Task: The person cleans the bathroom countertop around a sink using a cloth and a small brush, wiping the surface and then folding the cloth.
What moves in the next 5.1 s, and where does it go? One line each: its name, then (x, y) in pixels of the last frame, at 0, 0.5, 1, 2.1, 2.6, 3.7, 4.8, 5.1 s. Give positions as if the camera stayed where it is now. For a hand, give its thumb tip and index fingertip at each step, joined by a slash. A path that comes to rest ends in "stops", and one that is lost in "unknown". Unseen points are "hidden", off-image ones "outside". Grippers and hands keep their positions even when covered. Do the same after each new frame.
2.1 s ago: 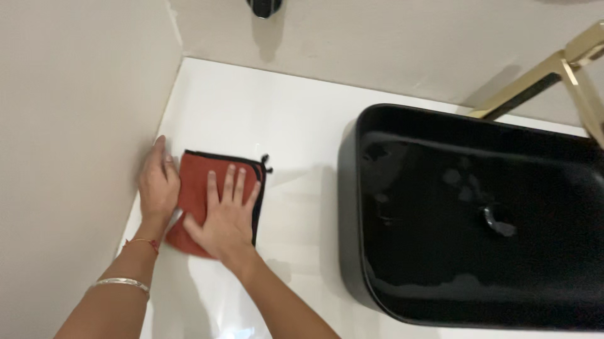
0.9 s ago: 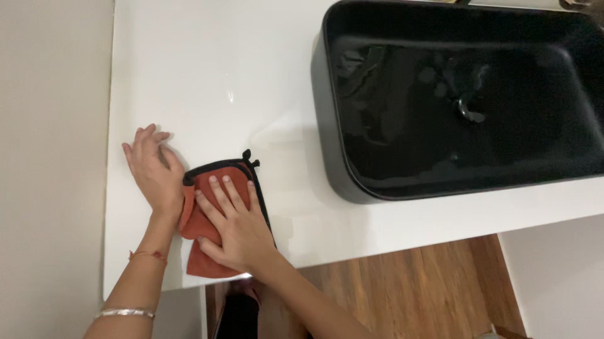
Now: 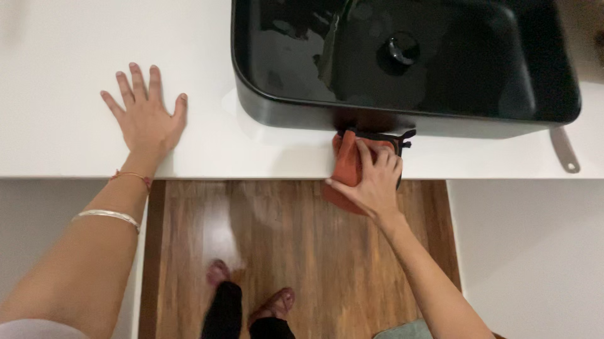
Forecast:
red cloth with black trim: (363, 169) (235, 169) (377, 189) (351, 188) (497, 203) (516, 200) (506, 200) (444, 214)
left hand: (183, 99)/(152, 69) (196, 113)/(163, 88) (190, 118)/(157, 88) (247, 133)/(242, 115) (257, 168)/(227, 139) (283, 160)/(261, 129) (318, 196)/(282, 171) (364, 217)/(308, 176)
right hand: (329, 183)/(360, 145) (196, 179)/(207, 138) (366, 192)/(374, 158) (329, 202)/(329, 164) (475, 205)/(481, 177) (496, 191)/(514, 172) (483, 203)/(493, 175) (410, 216)/(436, 187)

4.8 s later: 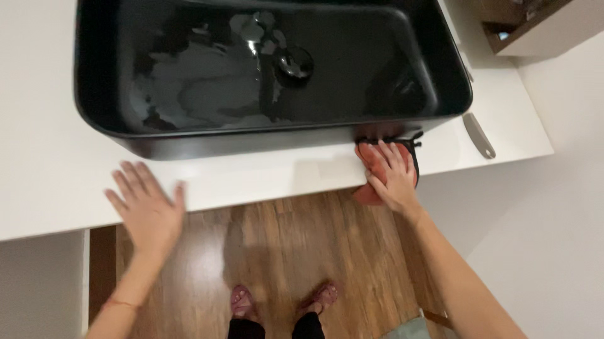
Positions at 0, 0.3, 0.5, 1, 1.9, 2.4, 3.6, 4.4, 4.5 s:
red cloth with black trim: (386, 169) (317, 189) (238, 193) (215, 179) (250, 175) (110, 193) (237, 176) (359, 185) (415, 179)
left hand: (168, 182)/(133, 161) (233, 200)/(169, 165) (202, 234)/(174, 166) (100, 222)/(58, 151) outside outside outside (156, 265)/(102, 229) (261, 265)/(271, 226)
right hand: (367, 175)/(372, 148) (285, 194)/(304, 163) (209, 204)/(222, 162) (209, 194)/(175, 175) (261, 186)/(221, 171) (98, 212)/(63, 189) (238, 187)/(206, 166) (359, 214)/(338, 179) (410, 208)/(396, 169)

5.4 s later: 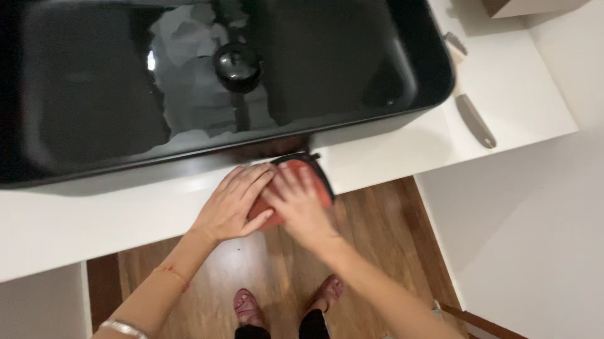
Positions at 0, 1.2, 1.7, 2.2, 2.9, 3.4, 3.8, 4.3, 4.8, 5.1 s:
red cloth with black trim: (293, 190) (148, 174) (14, 190) (51, 181) (189, 168) (8, 180) (215, 156) (16, 182) (266, 178) (397, 165)
left hand: (268, 210)/(268, 170) outside outside outside outside outside outside outside outside (226, 207)/(236, 187)
right hand: (276, 206)/(266, 181) (131, 182)/(115, 148) (20, 210)/outside (24, 197)/outside (159, 187)/(172, 143) outside (185, 175)/(207, 131) outside (239, 192)/(240, 155) (372, 158)/(390, 130)

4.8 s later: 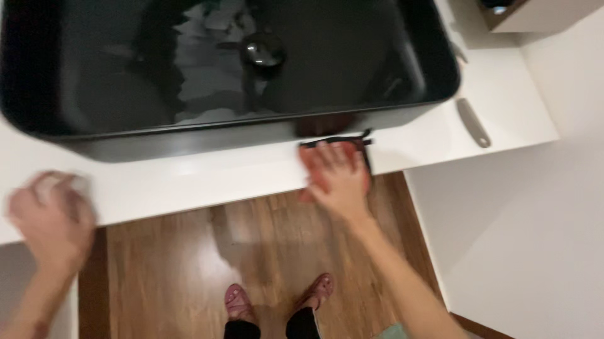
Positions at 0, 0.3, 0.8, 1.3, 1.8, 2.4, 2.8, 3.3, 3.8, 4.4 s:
red cloth with black trim: (335, 169) (437, 160) (394, 174) (422, 163) (444, 139) (506, 69) stops
small cream and grey cleaning brush: (463, 105) (463, 105) (463, 105) (463, 105) (463, 105) (442, 85) (465, 50) (418, 36) (240, 115) (53, 97)
left hand: (84, 197)/(82, 188) (302, 195)/(312, 177) (358, 176)/(354, 161) (355, 174)/(348, 159) (478, 104)/(477, 99) (447, 91)/(432, 88) (471, 64)/(455, 51) (424, 71)/(400, 57) (267, 154)/(238, 136) (104, 139)/(70, 128)
right hand: (309, 183)/(313, 149) (418, 155)/(432, 131) (390, 182)/(385, 162) (418, 164)/(416, 155) (438, 136)/(437, 126) (464, 85)/(466, 69) (486, 61)/(482, 39) (453, 68)/(442, 37) (289, 156)/(258, 120) (115, 142)/(68, 110)

